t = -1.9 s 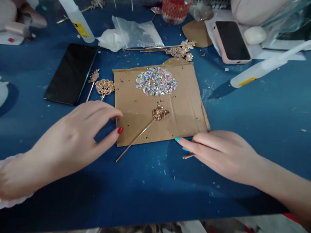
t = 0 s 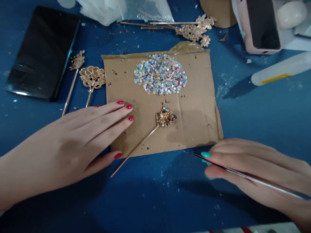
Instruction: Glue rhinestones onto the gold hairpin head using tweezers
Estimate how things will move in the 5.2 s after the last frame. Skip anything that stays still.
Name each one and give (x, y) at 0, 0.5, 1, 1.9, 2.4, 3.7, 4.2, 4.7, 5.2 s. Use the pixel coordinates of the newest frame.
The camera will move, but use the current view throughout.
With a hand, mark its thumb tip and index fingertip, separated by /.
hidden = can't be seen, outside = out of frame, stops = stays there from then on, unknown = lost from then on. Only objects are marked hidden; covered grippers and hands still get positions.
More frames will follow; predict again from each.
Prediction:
metal tweezers: (248, 177) (244, 174) (270, 158) (263, 122) (255, 125) (210, 124) (209, 123) (208, 120) (213, 120)
brown cardboard sheet: (162, 102) (162, 102) (162, 104) (163, 110) (161, 126) stops
left hand: (115, 147)/(135, 117) (116, 147)/(132, 118) (116, 145)/(133, 121) (114, 143)/(134, 129) (103, 150)/(126, 144) unknown
right hand: (210, 167)/(204, 158) (204, 163)/(199, 161) (229, 146)/(233, 158) (233, 117)/(231, 135) (228, 122)/(231, 145) (183, 132)/(181, 127) (179, 132)/(178, 127) (183, 122)/(180, 125) (179, 119)/(181, 122)

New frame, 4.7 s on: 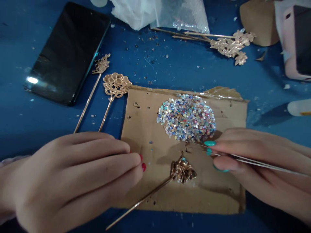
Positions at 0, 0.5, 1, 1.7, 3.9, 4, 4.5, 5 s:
metal tweezers: (250, 161) (259, 164) (264, 172) (262, 166) (250, 190) (250, 190) (251, 188) (251, 188)
right hand: (211, 152)/(207, 155) (210, 150)/(210, 152) (204, 152)/(212, 158) (212, 145)/(211, 158) (215, 166)/(208, 162) (216, 175)/(206, 169) (219, 177)/(199, 164) (215, 166)/(201, 159)

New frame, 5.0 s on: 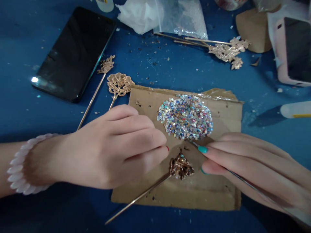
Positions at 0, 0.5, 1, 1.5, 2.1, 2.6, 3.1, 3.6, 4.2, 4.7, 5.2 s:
metal tweezers: (245, 182) (246, 186) (249, 185) (249, 189) (260, 181) (263, 139) (272, 143) (264, 147) (270, 154) (269, 146) (270, 145)
left hand: (155, 149)/(162, 151) (154, 150)/(162, 152) (154, 150)/(163, 151) (155, 150)/(162, 152) (156, 153)/(154, 155) (150, 185)/(147, 173) (140, 198)/(143, 191) (138, 198)/(141, 192) (139, 196)/(140, 188) (140, 199)/(143, 191) (139, 197)/(143, 191)
right hand: (212, 163)/(199, 156) (217, 173)/(200, 167) (212, 164)/(198, 165) (211, 161)/(199, 166) (187, 162)/(186, 153) (223, 128)/(219, 131) (220, 133)/(228, 139) (216, 135)/(222, 140) (214, 141)/(223, 147) (216, 134)/(219, 141) (217, 132)/(217, 141)

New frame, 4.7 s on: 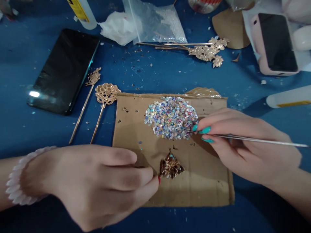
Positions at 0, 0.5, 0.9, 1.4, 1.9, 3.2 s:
metal tweezers: (245, 138) (245, 138) (245, 140) (247, 141) (234, 140) (228, 133)
left hand: (133, 201)/(137, 194) (133, 200)/(138, 193) (132, 201)/(137, 193) (133, 202)/(143, 194) stops
right hand: (201, 131)/(201, 138) (202, 129)/(198, 139) (205, 130)/(202, 139) (205, 132)/(207, 141) (192, 129)/(197, 139) (187, 126)/(185, 133)

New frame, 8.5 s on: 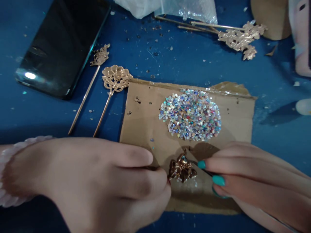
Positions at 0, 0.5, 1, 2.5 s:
left hand: (137, 208)/(153, 196) (139, 208)/(154, 199) (137, 208)/(152, 199) (138, 221)/(151, 200)
right hand: (236, 200)/(220, 183) (244, 200)/(218, 185) unknown

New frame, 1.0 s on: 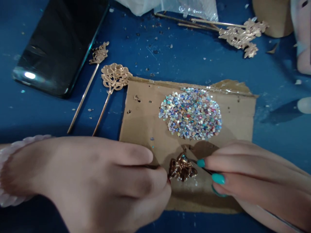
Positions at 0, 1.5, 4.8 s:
metal tweezers: hidden (250, 201) (275, 155)
left hand: (136, 207)/(152, 198) (138, 220)/(151, 199) unknown

